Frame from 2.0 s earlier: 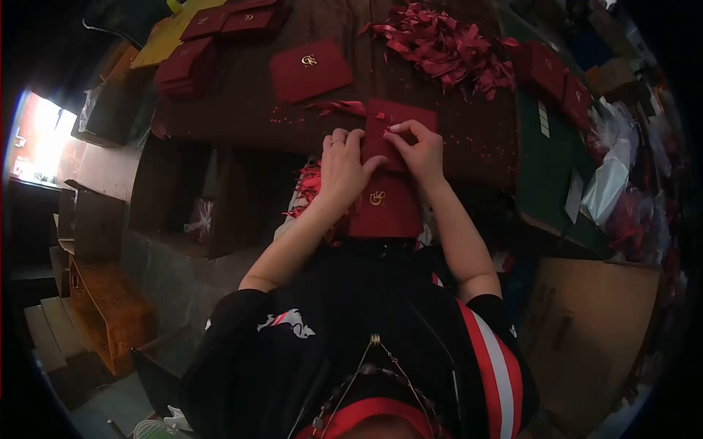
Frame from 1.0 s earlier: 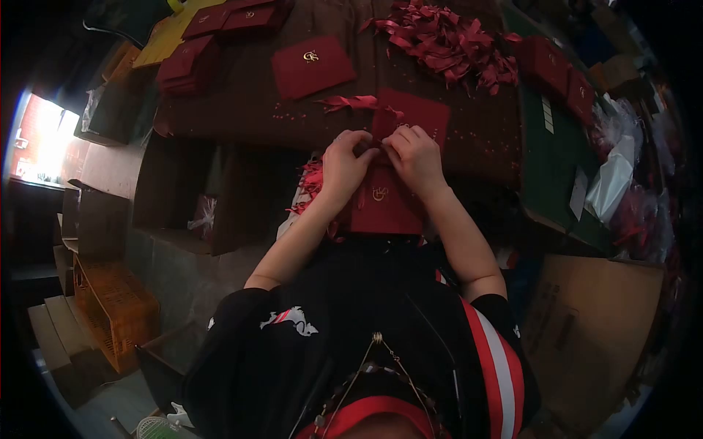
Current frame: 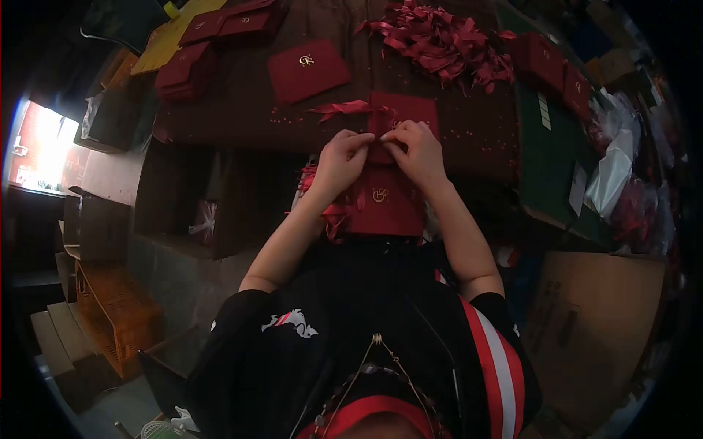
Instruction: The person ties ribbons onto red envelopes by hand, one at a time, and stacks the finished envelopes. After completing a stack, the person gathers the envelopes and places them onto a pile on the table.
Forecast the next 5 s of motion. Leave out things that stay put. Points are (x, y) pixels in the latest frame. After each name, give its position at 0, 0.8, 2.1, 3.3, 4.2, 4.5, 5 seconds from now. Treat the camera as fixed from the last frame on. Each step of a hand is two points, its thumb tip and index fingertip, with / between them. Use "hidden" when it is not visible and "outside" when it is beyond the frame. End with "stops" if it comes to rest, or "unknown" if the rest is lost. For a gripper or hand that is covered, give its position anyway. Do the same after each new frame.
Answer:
red envelope with gold logo: (403, 127) (396, 138) (397, 199) stops
red envelope with gold logo: (309, 70) (309, 70) (382, 101) (377, 124) (393, 122) (384, 125) (384, 128)
red satin ribbon: (360, 108) (358, 124) hidden hidden hidden hidden hidden
red satin ribbon: hidden hidden (451, 75) (434, 100) (424, 108) (430, 117) (430, 122)
left hand: (367, 150)/(370, 138) (316, 137)/(316, 125) (392, 121)/(380, 107) (367, 119)/(352, 106) (367, 119)/(360, 103) (369, 120)/(361, 106) (369, 124)/(362, 109)
right hand: (386, 145)/(387, 141) (388, 145)/(400, 123) (448, 85)/(443, 77) (377, 100)/(379, 95) (365, 110)/(368, 108) (378, 109)/(381, 107) (374, 110)/(377, 109)

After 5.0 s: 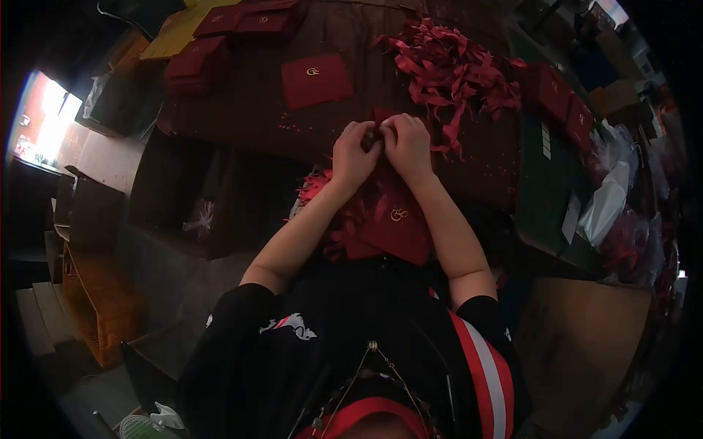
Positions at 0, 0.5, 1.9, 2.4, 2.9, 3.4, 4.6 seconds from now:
red envelope with gold logo: (393, 147) (395, 146) (403, 142) (412, 144) stops
red satin ribbon: (437, 145) (437, 147) (379, 116) (406, 126) (407, 122) (406, 118) (390, 118)
left hand: (378, 141)/(372, 125) (378, 142)/(372, 122) (340, 102)/(337, 90) (391, 165)/(377, 138) (391, 164)/(378, 138) (389, 160)/(370, 137) (381, 159)/(377, 143)
right hand: (385, 128)/(388, 127) (386, 125)/(390, 124) (394, 131)/(404, 112) (473, 144)/(475, 130) (439, 120)/(446, 128) (460, 116)/(455, 108) (386, 147)/(386, 136)

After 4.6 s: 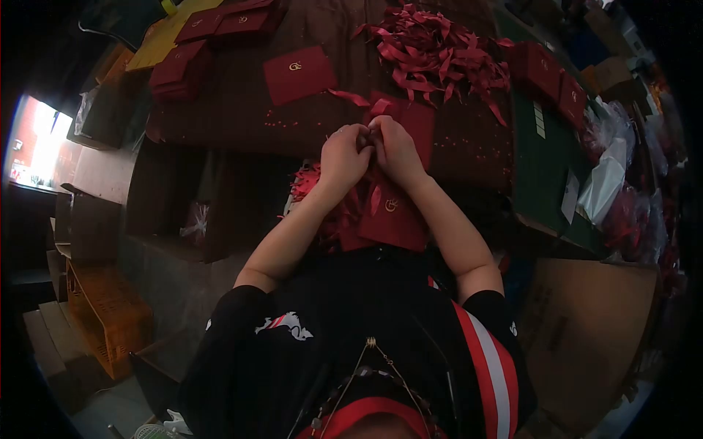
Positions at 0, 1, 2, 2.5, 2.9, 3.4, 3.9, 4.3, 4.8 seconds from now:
red envelope with gold logo: (402, 132) (401, 132) (405, 127) (381, 133) (373, 138) (368, 140) (369, 140) (372, 142) (373, 145)
red satin ribbon: (376, 106) (369, 128) (371, 111) hidden hidden hidden hidden hidden hidden
red satin ribbon: hidden hidden (459, 49) (476, 133) (434, 169) (434, 170) hidden hidden hidden
left hand: (369, 148)/(365, 132) (302, 126)/(304, 123) (371, 159)/(381, 147) (352, 80)/(357, 80) (358, 125)/(340, 102) (350, 133)/(336, 116) (354, 130)/(347, 114) (357, 128)/(355, 110) (359, 133)/(358, 116)
right hand: (373, 136)/(373, 125) (406, 119)/(411, 111) (473, 24)/(465, 21) (473, 100)/(476, 93) (383, 123)/(386, 117) (381, 125)/(384, 120) (375, 118)/(379, 113) (368, 122)/(374, 117) (368, 124)/(374, 117)

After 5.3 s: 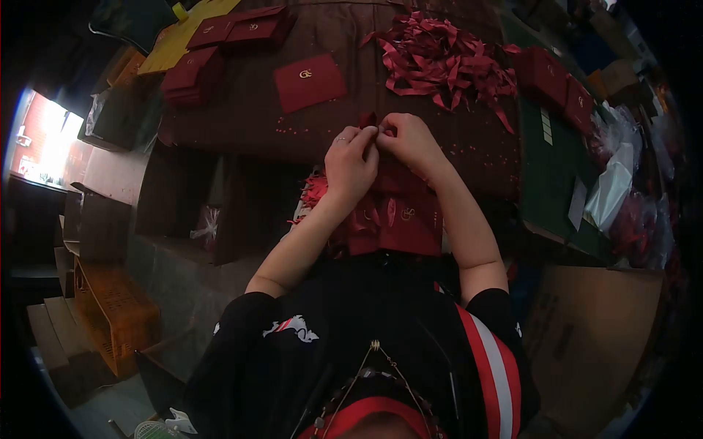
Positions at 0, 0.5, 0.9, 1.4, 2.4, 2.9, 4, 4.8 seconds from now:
red envelope with gold logo: (390, 159) (389, 161) (388, 160) (394, 160) (398, 150) (410, 145) stops
red satin ribbon: hidden hidden hidden hidden (378, 123) (395, 123) (380, 115) (365, 112)
left hand: (371, 144)/(372, 127) (369, 148)/(366, 131) (370, 150)/(370, 129) (379, 152)/(374, 127) (355, 116)/(353, 112) (386, 162)/(377, 141) (386, 159)/(367, 140) (370, 150)/(368, 140)
right hand: (379, 137)/(386, 133) (379, 142)/(383, 138) (381, 137)/(386, 134) (383, 141)/(386, 136) (388, 145)/(400, 112) (438, 120)/(441, 102) (412, 147)/(415, 141) (384, 153)/(386, 149)

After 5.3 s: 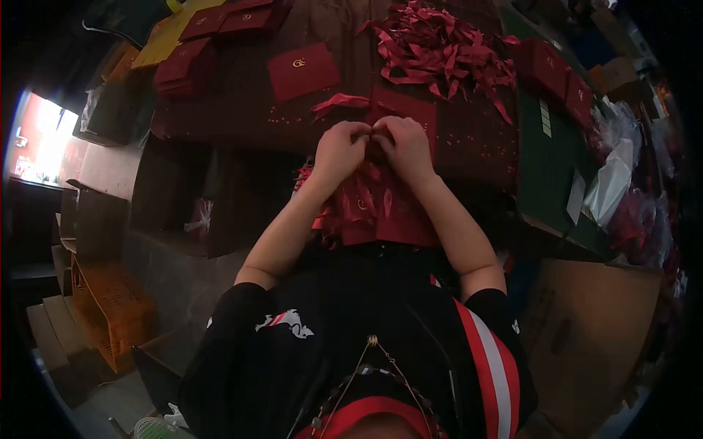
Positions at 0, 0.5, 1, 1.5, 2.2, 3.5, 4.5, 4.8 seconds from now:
red envelope with gold logo: (402, 125) (406, 126) (405, 129) (407, 128) (399, 128) (348, 207) (354, 204) (354, 204)
red envelope with gold logo: (303, 71) (303, 71) (303, 71) (303, 71) (303, 71) (303, 71) (355, 117) (359, 119)
red satin ribbon: (351, 102) (356, 100) (355, 104) (358, 102) (363, 119) hidden (324, 201) (324, 201)
left hand: (363, 136)/(365, 127) (366, 136)/(368, 125) (365, 142)/(368, 134) (365, 138)/(372, 128) (302, 124)/(301, 125) (332, 226)/(343, 207) (356, 120)/(343, 101) (353, 121)/(324, 99)
right hand: (376, 136)/(381, 129) (376, 137)/(384, 130) (381, 128)/(386, 122) (391, 121)/(394, 119) (414, 109)/(411, 109) (378, 177)/(376, 164) (463, 153)/(464, 148) (435, 114)/(437, 105)

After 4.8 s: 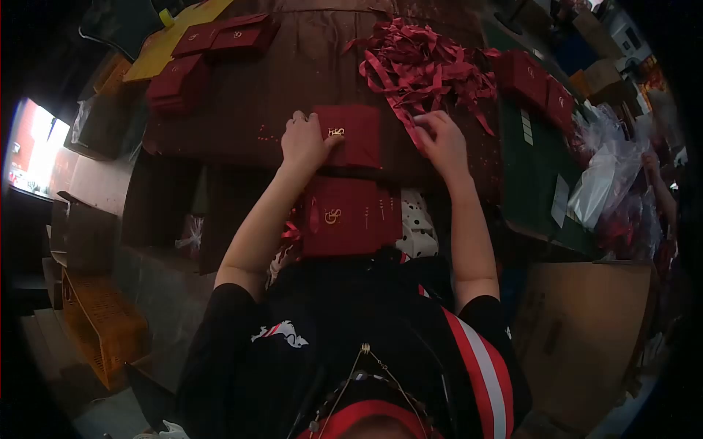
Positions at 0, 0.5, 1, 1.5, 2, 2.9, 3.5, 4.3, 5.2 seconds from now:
red envelope with gold logo: (345, 136) (343, 141) (347, 145) (351, 143) (351, 143) (354, 144) (369, 146) (368, 145) (374, 145)
red satin ribbon: (409, 123) (412, 123) (449, 153) (424, 163) (412, 161) (410, 165) (423, 168) (347, 124) (363, 126)
left hand: (340, 138)/(312, 117) (333, 143)/(306, 119) (328, 137)/(309, 127) (336, 133)/(323, 113) (335, 134)/(327, 118) (342, 140)/(332, 117) (347, 129)/(350, 122) (279, 112)/(280, 110) (343, 161)/(345, 141)
right hand: (418, 129)/(419, 121) (431, 148)/(428, 141) (399, 118)/(403, 115) (361, 116)/(363, 111) (344, 125)/(350, 123) (348, 125)/(351, 123) (358, 126)/(363, 120) (361, 136)/(372, 128) (423, 162)/(413, 162)

